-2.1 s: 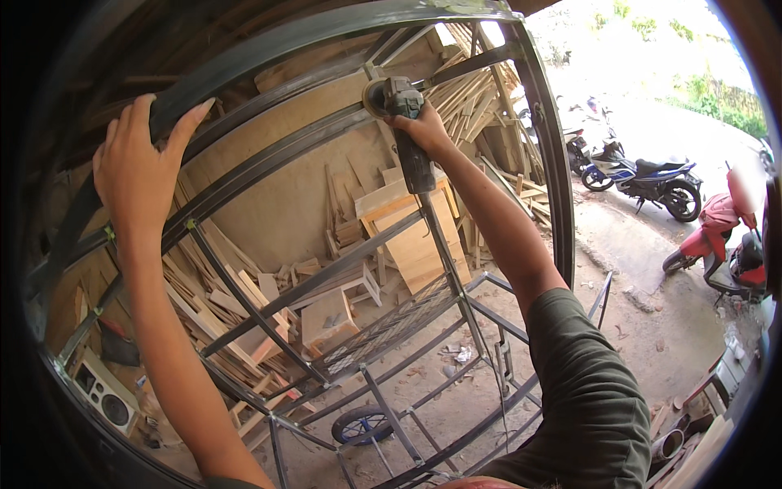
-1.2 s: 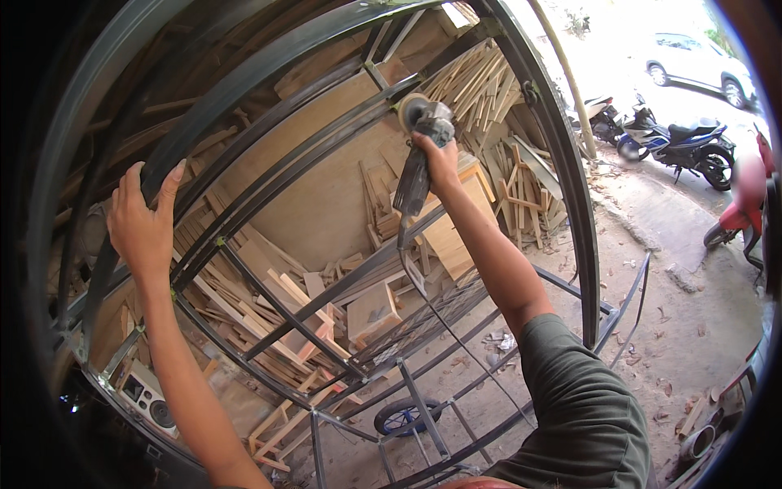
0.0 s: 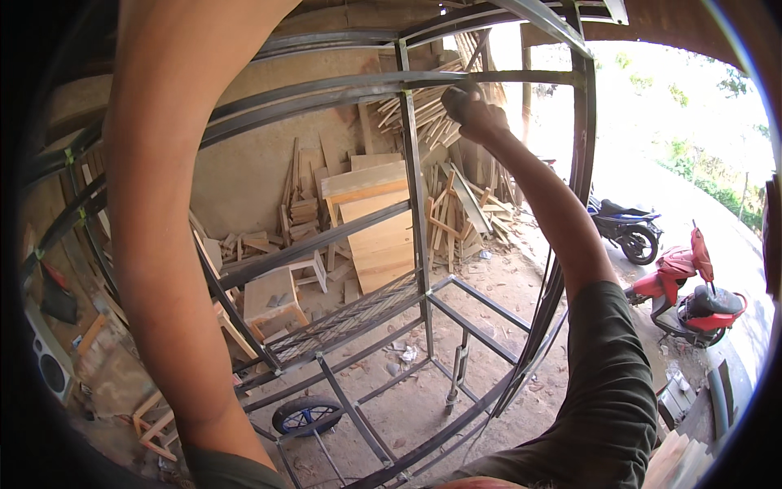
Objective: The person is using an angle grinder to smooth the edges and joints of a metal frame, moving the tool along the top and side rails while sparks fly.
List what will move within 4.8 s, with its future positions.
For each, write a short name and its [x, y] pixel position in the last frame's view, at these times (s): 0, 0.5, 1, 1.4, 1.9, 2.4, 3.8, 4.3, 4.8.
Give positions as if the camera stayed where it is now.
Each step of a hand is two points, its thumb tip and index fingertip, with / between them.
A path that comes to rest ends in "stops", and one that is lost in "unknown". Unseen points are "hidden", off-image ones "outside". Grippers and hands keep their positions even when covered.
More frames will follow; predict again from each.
corded angle grinder: [462, 108] [498, 82] [507, 101] [476, 97] [474, 206] [429, 394] [365, 438] [395, 421] [369, 403]
right hand: [472, 125]/[479, 100] [494, 100]/[507, 75] [492, 102]/[512, 74] [475, 80]/[477, 74] [485, 182]/[476, 177] [430, 380]/[426, 375] [356, 426]/[359, 425] [384, 400]/[379, 401] [360, 389]/[362, 383]

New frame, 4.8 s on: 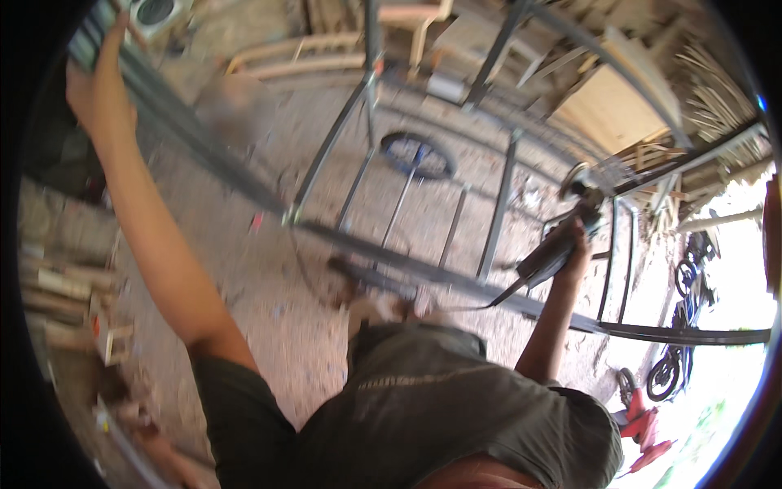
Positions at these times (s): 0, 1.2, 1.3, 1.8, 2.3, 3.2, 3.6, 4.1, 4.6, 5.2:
corded angle grinder: [562, 238] hidden hidden outside outside outside hidden hidden outside hidden

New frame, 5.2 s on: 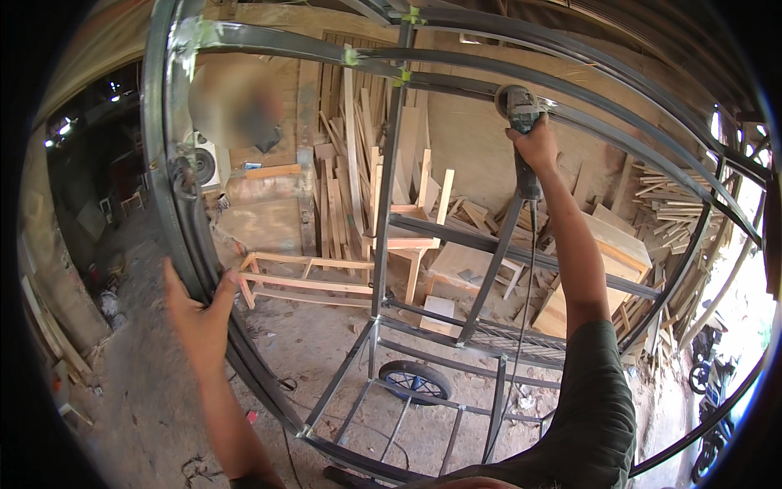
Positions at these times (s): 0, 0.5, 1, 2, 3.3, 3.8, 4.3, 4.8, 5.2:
corded angle grinder: [524, 132] [441, 109] [430, 106] [424, 104] [482, 443] outside outside outside [163, 404]
left hand: [227, 273]/[177, 247] [241, 273]/[206, 256] [247, 278]/[208, 247] [247, 277]/[212, 245] [240, 269]/[210, 248] [238, 253]/[204, 225] [214, 233]/[207, 202] [121, 360]/[135, 349] [184, 480]/[193, 468]
right hand: [510, 131]/[540, 119] [426, 110]/[458, 97] [413, 104]/[448, 94] [410, 104]/[442, 97] [523, 435]/[495, 422] outside outside outside [174, 389]/[170, 390]

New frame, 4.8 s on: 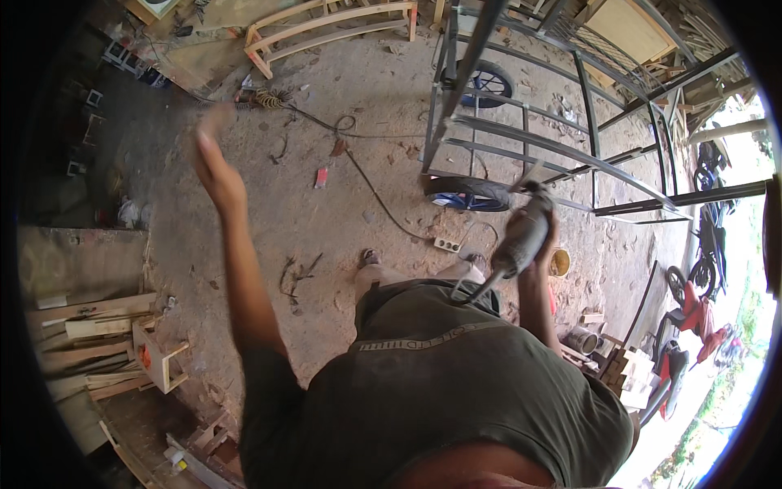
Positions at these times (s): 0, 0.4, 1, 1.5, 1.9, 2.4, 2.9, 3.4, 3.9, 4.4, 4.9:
corded angle grinder: [525, 230] [292, 163] outside outside outside outside hidden hidden hidden hidden hidden
left hand: [214, 141]/[223, 119] [337, 275]/[338, 248] [193, 100]/[191, 104] [297, 54]/[300, 45] outside outside stops
right hand: [554, 210]/[532, 200] [310, 118]/[289, 141] outside outside outside unknown

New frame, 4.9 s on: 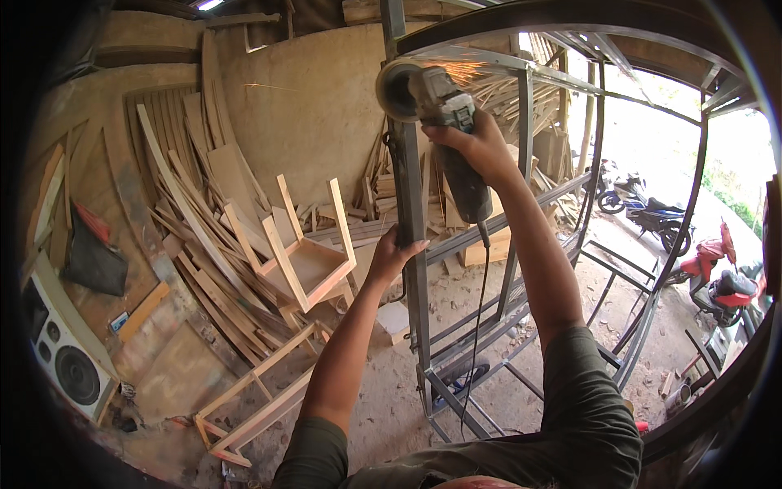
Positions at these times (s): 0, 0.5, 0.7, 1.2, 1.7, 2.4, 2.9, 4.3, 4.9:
corded angle grinder: [452, 137] [454, 210] [450, 175] [503, 280] [503, 341] outside outside hidden hidden
left hand: [424, 244]/[417, 232] [424, 261]/[416, 234] [420, 266]/[413, 239] [399, 267]/[386, 231] [428, 238]/[433, 218] [440, 239]/[440, 222] [439, 237]/[441, 218] [440, 230]/[441, 209] [435, 234]/[436, 215]
right hand: [432, 136]/[440, 120] [439, 217]/[446, 194] [439, 183]/[444, 168] [515, 268]/[505, 264] [518, 331]/[515, 331] outside outside unknown

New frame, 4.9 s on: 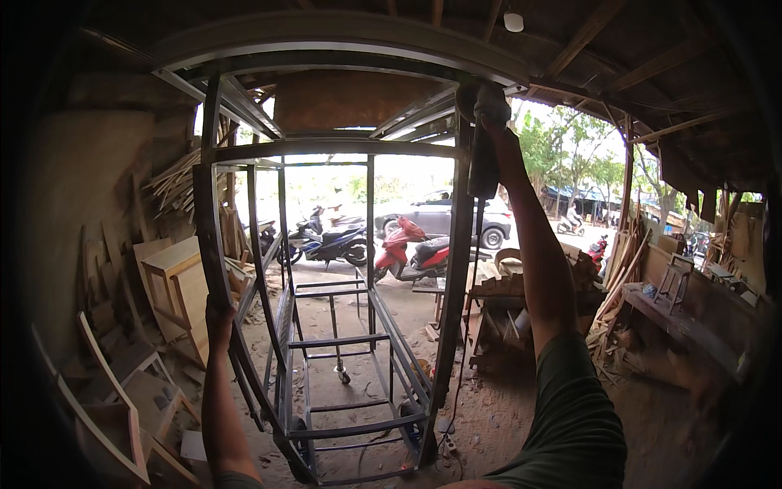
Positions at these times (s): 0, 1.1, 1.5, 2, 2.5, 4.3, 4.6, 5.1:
corded angle grinder: [485, 134] [486, 126] [472, 122] [490, 127] [472, 123] [538, 478] [547, 471] [513, 468]
left hand: [235, 305]/[225, 293] [237, 308]/[227, 291] [238, 307]/[227, 291] [238, 306]/[228, 289] [232, 304]/[218, 286] [214, 298]/[203, 289] [218, 301]/[209, 292] [231, 305]/[222, 297]
right hand: [486, 120]/[482, 129] [483, 109]/[482, 117] [474, 104]/[468, 116] [485, 109]/[481, 117] [468, 101]/[463, 115] [556, 463]/[537, 472] [564, 456]/[547, 465] [512, 438]/[493, 446]

